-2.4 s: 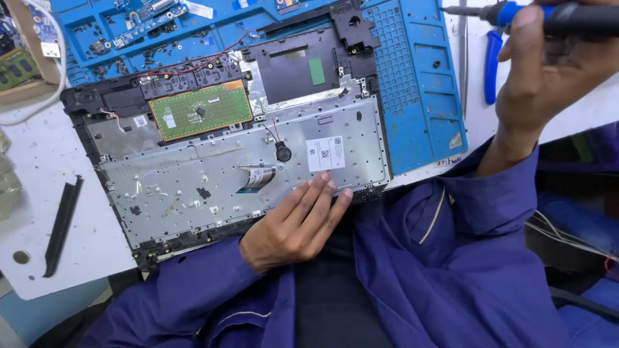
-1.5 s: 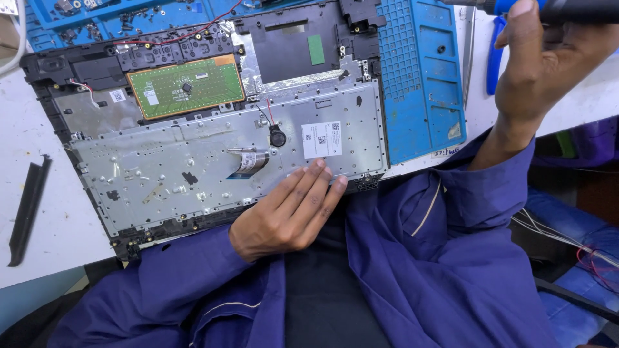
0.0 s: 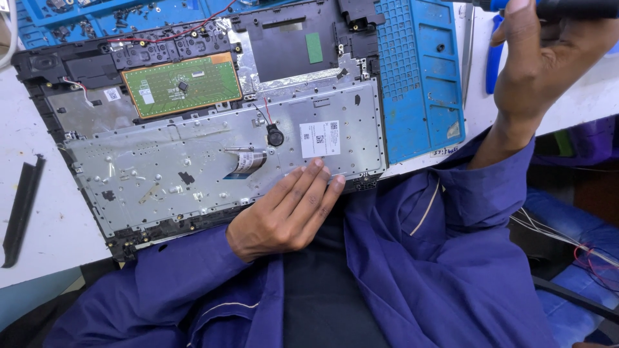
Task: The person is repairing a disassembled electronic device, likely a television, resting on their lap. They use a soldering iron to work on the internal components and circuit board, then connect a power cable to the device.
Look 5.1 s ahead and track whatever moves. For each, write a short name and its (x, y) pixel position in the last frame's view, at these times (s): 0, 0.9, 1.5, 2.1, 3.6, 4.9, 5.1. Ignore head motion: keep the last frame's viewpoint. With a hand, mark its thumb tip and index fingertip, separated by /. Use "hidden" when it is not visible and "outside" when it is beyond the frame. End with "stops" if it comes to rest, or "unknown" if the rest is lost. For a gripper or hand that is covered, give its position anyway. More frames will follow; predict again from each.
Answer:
blue and grey soldering iron: (538, 4) (519, 90) (465, 124) (460, 127) (440, 117) (440, 121) (435, 120)
left hand: (329, 196)/(341, 178) (326, 193)/(333, 180) (333, 195)/(346, 164) (332, 191)/(346, 162) (326, 193)/(342, 164) stops
right hand: outside/(522, 9) (529, 79)/(524, 70) (453, 124)/(454, 116) (447, 125)/(453, 118) (426, 114)/(436, 105) (433, 106)/(447, 105) (430, 99)/(444, 104)

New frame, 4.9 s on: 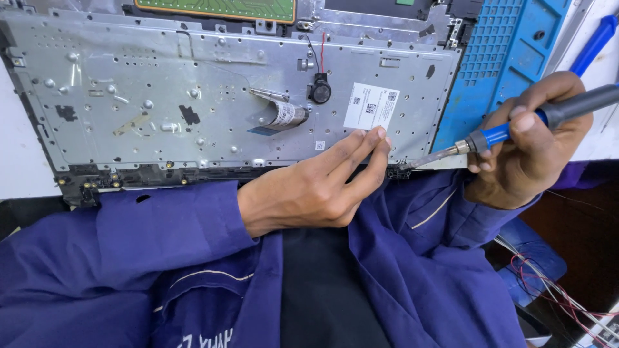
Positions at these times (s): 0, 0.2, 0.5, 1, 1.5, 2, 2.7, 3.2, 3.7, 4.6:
blue and grey soldering iron: (513, 129) (506, 126) (500, 121) (506, 122) (515, 158) (511, 158) (519, 164) (522, 155) (516, 154) (525, 151)
right hand: (515, 110)/(525, 112) (514, 100)/(522, 109) (507, 92)/(512, 107) (513, 93)/(521, 106) (524, 145)/(534, 145) (521, 145)/(532, 145) (538, 155)/(543, 152) (543, 153)/(539, 146) (532, 157)/(534, 145) (552, 146)/(543, 138)

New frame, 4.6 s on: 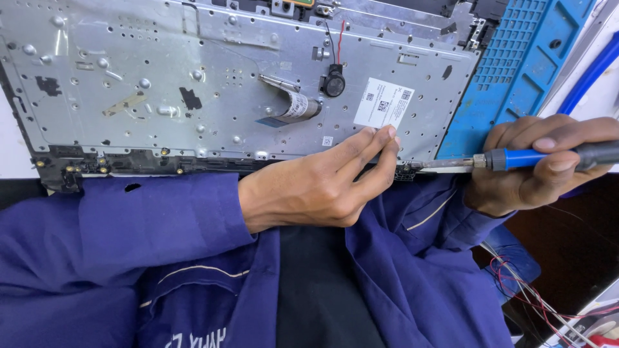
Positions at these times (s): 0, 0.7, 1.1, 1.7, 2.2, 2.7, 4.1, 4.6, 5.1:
blue and grey soldering iron: (533, 159) (530, 142) (523, 141) (521, 147) (523, 149) (525, 148) (528, 161) (522, 158) (527, 160)
right hand: (563, 156)/(551, 146) (555, 127)/(545, 125) (551, 129)/(538, 124) (545, 135)/(537, 131) (545, 134)/(538, 131) (551, 134)/(539, 129) (555, 164)/(544, 145) (543, 159)/(543, 144) (554, 160)/(548, 145)

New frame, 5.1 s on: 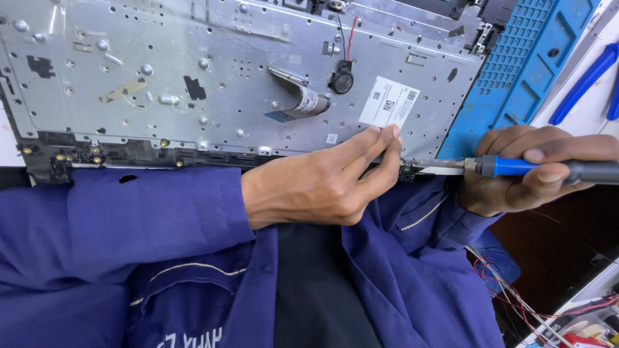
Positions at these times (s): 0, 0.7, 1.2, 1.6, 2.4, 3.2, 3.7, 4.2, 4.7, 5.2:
blue and grey soldering iron: (524, 168) (527, 169) (520, 167) (521, 168) (526, 169) (546, 165) (530, 163) (522, 163) (547, 173) (563, 173)
right hand: (551, 169)/(544, 154) (555, 175)/(540, 153) (544, 167)/(539, 154) (546, 164)/(540, 156) (547, 162)/(541, 160) (562, 170)/(558, 157) (538, 174)/(533, 157) (531, 172)/(524, 154) (574, 184)/(548, 170) (593, 177)/(564, 166)

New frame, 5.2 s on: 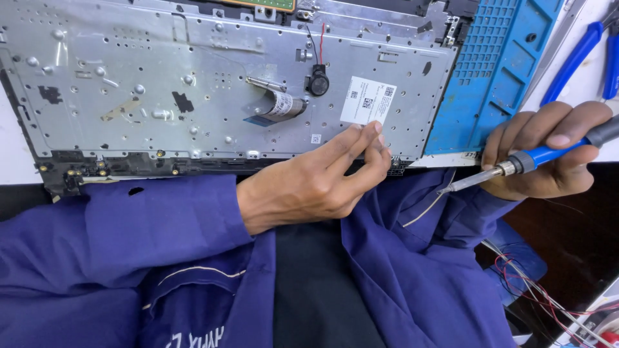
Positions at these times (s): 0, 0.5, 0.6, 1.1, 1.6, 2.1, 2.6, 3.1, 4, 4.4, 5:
blue and grey soldering iron: (553, 153) (553, 150) (553, 151) (553, 151) (543, 146) (528, 155) (530, 166) (508, 168) (513, 155) (504, 150) (504, 157)
left hand: (368, 167)/(386, 147) (366, 165)/(380, 144) (367, 160)/(379, 144) (369, 159)/(377, 143) (367, 158)/(379, 141) (363, 169)/(383, 141) stops
right hand: (583, 153)/(554, 146) (586, 148)/(553, 142) (587, 147)/(556, 142) (588, 148)/(558, 142) (575, 141)/(549, 136) (549, 156)/(536, 145) (563, 185)/(535, 160) (504, 170)/(503, 164) (522, 153)/(523, 147) (514, 138)/(514, 141) (506, 158)/(522, 142)

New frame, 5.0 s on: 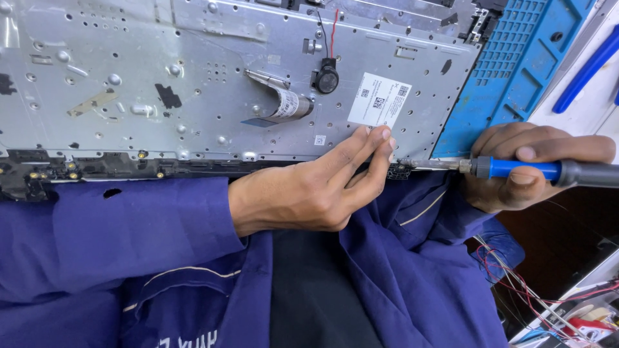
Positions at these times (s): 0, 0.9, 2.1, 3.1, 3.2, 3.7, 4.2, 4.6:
right hand: (522, 171)/(539, 154) (551, 179)/(537, 151) (553, 192)/(541, 155) (547, 191)/(537, 155) (553, 193)/(540, 154) (546, 190)/(538, 154) (558, 194)/(542, 156) (552, 192)/(537, 157)

